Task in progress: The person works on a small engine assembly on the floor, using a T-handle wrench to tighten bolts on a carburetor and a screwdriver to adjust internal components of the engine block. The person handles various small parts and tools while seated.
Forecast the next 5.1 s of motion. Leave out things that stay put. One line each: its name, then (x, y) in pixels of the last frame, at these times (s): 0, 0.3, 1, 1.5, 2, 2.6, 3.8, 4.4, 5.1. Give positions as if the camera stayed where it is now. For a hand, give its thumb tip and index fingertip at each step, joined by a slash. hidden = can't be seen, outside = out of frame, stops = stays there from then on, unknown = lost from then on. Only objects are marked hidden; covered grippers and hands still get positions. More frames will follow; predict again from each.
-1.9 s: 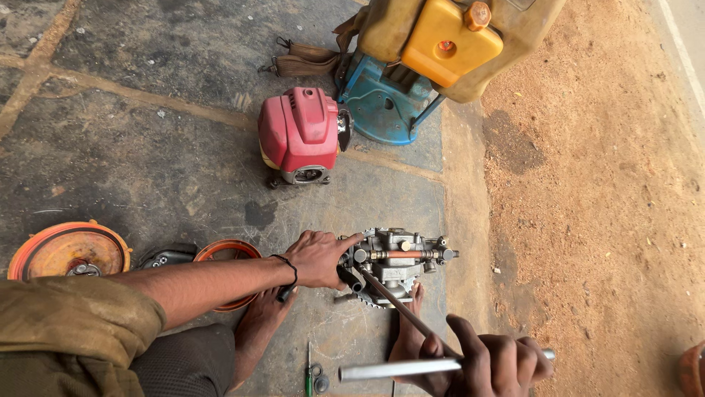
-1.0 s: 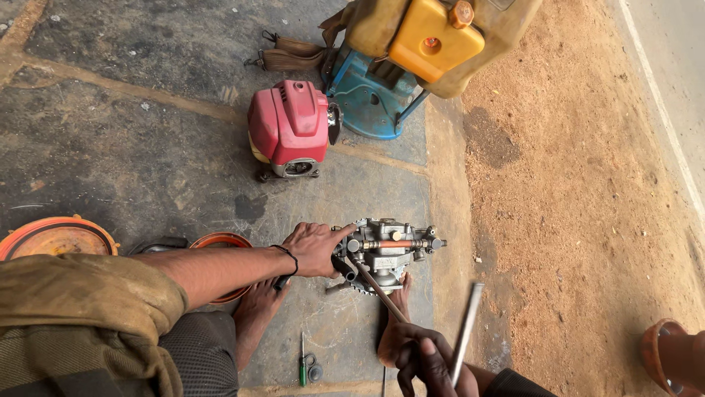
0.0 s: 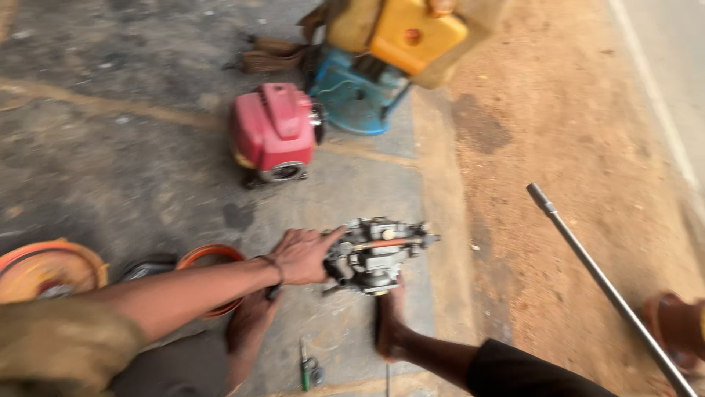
steel T-handle socket wrench: (611, 292) (560, 355) hidden hidden hidden hidden hidden hidden hidden
metal carburetor/pump assembly with orange tube: (377, 251) (366, 257) (385, 256) (389, 249) (391, 236) (410, 215) (386, 232) (366, 282) (391, 298)
silver sprocket stand with legs: (368, 281) (368, 281) (368, 281) (368, 281) (368, 281) (380, 302) (444, 258) stops
left hand: (325, 277)/(339, 225) (301, 278)/(317, 226) (306, 279)/(325, 227) (306, 296)/(325, 229) (349, 276)/(352, 217) (366, 263)/(361, 215) (342, 280)/(335, 231) (327, 302)/(336, 285) (367, 266)/(392, 242)
right hand: (384, 338)/(390, 324) (374, 286)/(384, 271) (365, 286)/(375, 268) (362, 302)/(367, 291) (408, 301)/(402, 297) (396, 285)/(390, 276) (401, 289)/(387, 230) (351, 321)/(349, 270) (403, 335)/(400, 294)

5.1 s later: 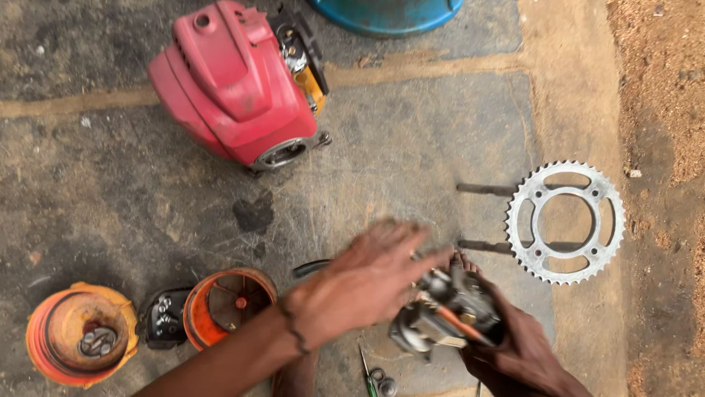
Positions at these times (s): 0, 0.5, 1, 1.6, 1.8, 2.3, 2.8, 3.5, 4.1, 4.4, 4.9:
metal carburetor/pump assembly with orange tube: (449, 312) (500, 313) (486, 288) (462, 294) (447, 291) (462, 300) (396, 338) (407, 356) stops
small engine with red cover: (239, 86) (239, 86) (239, 86) (239, 86) (239, 86) (239, 86) (239, 86) (239, 86) (286, 203) (315, 252) (310, 251)
round dark clutch assembly: (97, 341) (97, 341) (97, 341) (54, 348) (50, 341) (20, 344) (5, 331) (106, 330) (107, 334) (85, 340) (171, 321)
left hand: (405, 285)/(446, 248) (241, 242)/(233, 210) (106, 310)/(95, 297) (84, 364)/(93, 327) (87, 357)/(95, 326) (86, 353)/(68, 316) (118, 316)/(92, 278) (194, 327)/(163, 278) (197, 329)/(172, 278) (187, 331)/(166, 284) (247, 321)/(232, 270)
right hand: (470, 348)/(475, 280) (459, 293)/(469, 267) (438, 256)/(440, 260) (416, 263)/(418, 257) (418, 252)/(424, 252) (428, 245)/(438, 247) (397, 294)/(401, 269) (288, 147)/(278, 144) (342, 169)/(337, 186) (305, 265)/(325, 261) (298, 251)/(323, 257)

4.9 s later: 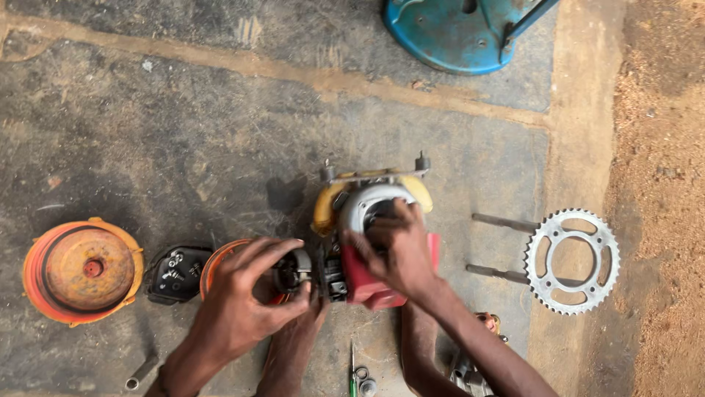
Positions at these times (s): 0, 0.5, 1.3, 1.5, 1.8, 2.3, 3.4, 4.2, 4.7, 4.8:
round dark clutch assembly: (291, 271) (320, 267) (305, 273) (304, 273) (319, 269) (329, 261) (395, 147) (399, 132) (392, 133) (385, 139)
teal T-handle screwdriver: hidden hidden hidden hidden hidden hidden (498, 254) (459, 211) (435, 198) (439, 199)
left hand: (306, 290)/(297, 241) (332, 289)/(327, 238) (316, 291)/(307, 247) (314, 294)/(307, 249) (331, 291)/(322, 242) (349, 275)/(342, 228) (414, 165)/(386, 125) (421, 148)/(394, 110) (413, 148)/(401, 111) (407, 153)/(396, 117)
right hand: (351, 236)/(370, 246) (363, 253)/(375, 253) (413, 284)/(404, 277) (416, 287)/(412, 279) (423, 275)/(414, 263) (487, 301)/(487, 279) (487, 265)/(498, 249) (459, 213)/(459, 203) (434, 207)/(440, 191) (430, 209)/(440, 195)

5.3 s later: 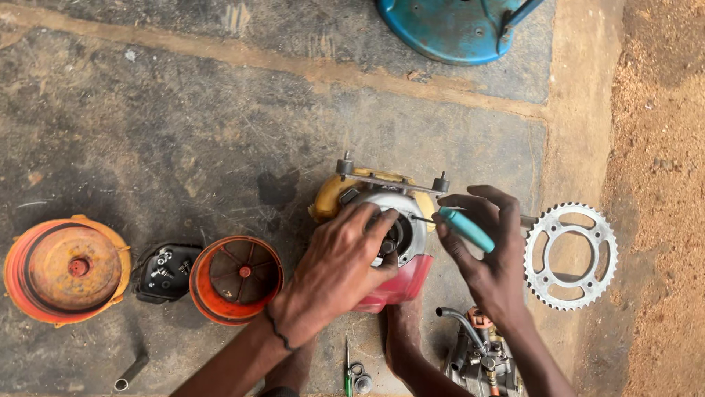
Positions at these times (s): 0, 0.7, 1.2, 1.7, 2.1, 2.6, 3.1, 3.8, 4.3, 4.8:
round dark clutch assembly: (384, 240) (383, 239) (394, 232) (395, 227) (390, 222) (391, 227) (394, 228) (388, 226) stops
left hand: (391, 264)/(389, 209) (398, 276)/(391, 216) (407, 257)/(402, 216) (403, 254)/(397, 211) (398, 251)/(395, 215) (401, 251)/(399, 208) (405, 247)/(399, 206) (409, 252)/(391, 204) (403, 249)/(390, 203) (399, 247)/(392, 206)
right hand: (446, 227)/(473, 196) (407, 257)/(403, 246) (438, 258)/(436, 254) (432, 267)/(431, 261) (443, 265)/(440, 254) (444, 266)/(442, 265) (443, 266)/(443, 265) (435, 272)/(436, 264) (436, 272)/(442, 263) (426, 267)/(427, 245)

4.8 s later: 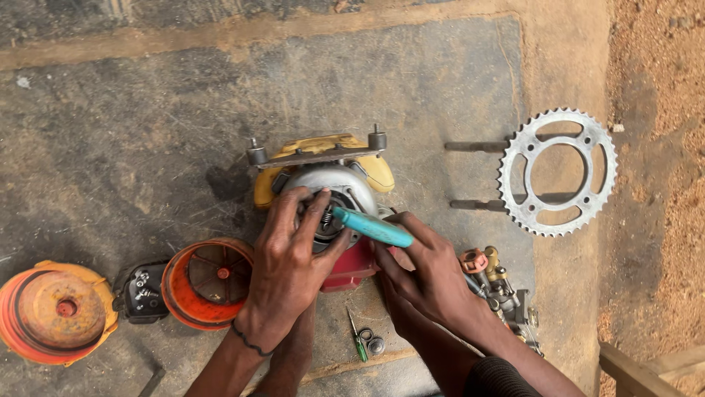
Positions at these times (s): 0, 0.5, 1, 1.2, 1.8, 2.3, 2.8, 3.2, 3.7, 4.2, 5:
left hand: (345, 237)/(324, 194) (339, 246)/(333, 196) (307, 240)/(332, 197) (306, 237)/(330, 196) (322, 245)/(338, 200) (330, 245)/(337, 196) stops
right hand: (379, 254)/(376, 229) (364, 253)/(331, 215) (352, 248)/(333, 216) (349, 246)/(338, 226) (356, 237)/(364, 218) (347, 238)/(346, 217) (350, 233)/(364, 215) (346, 232)/(343, 214) (343, 230)/(355, 211) (347, 226)/(355, 216) (348, 229)/(349, 211)

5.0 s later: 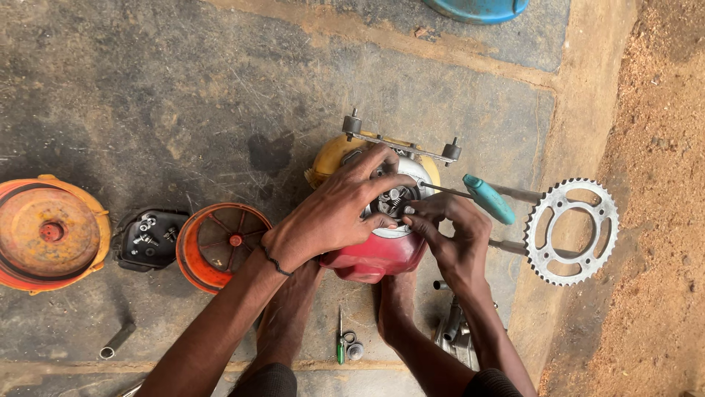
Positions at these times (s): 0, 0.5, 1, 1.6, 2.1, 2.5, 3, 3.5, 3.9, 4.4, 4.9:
right hand: (406, 220)/(413, 204) (405, 218)/(412, 205) (396, 214)/(411, 192) (406, 226)/(414, 211) (404, 221)/(409, 203) (400, 219)/(395, 196) (409, 223)/(391, 200) (394, 203)/(396, 193) (387, 199)/(399, 197) (400, 223)/(392, 195) (392, 222)/(394, 189)

